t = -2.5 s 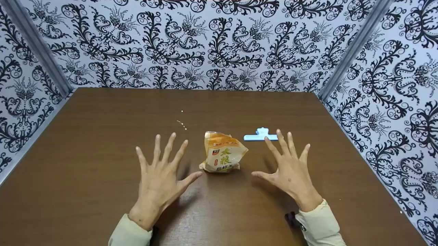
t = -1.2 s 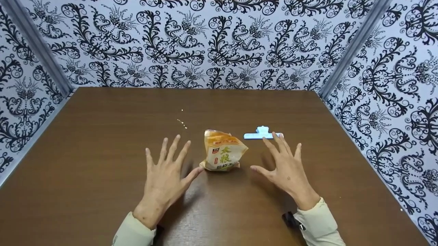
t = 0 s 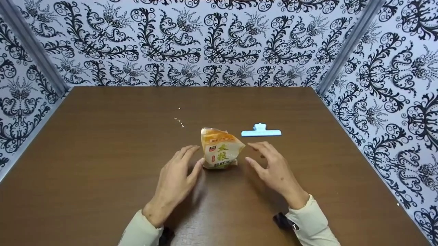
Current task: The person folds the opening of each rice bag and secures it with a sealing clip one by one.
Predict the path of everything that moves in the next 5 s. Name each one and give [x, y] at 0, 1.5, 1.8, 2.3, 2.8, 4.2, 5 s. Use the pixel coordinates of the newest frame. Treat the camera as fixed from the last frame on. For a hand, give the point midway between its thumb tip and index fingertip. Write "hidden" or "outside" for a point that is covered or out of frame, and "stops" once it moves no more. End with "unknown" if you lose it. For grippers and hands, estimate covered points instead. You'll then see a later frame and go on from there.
left hand: [203, 155] [209, 151] [210, 150] [211, 149] [211, 148] [214, 145] [213, 145]
right hand: [248, 154] [241, 150] stops

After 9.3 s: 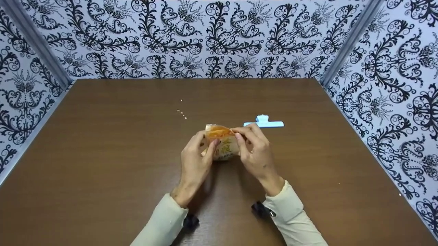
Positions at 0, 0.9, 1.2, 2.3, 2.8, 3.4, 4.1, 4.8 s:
left hand: [217, 139] [218, 139] [218, 139] [219, 139] [222, 139] [226, 137] stops

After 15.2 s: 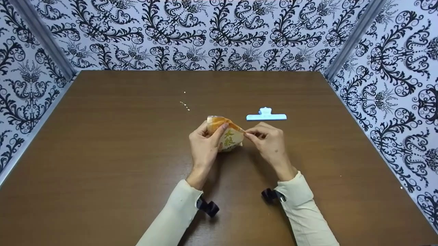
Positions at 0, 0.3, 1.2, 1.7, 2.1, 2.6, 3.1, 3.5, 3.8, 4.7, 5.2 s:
right hand: [246, 135] [246, 135] [253, 131] [260, 128] [266, 124] [267, 121] [265, 118] [263, 118] [262, 119] [265, 117] [268, 119]

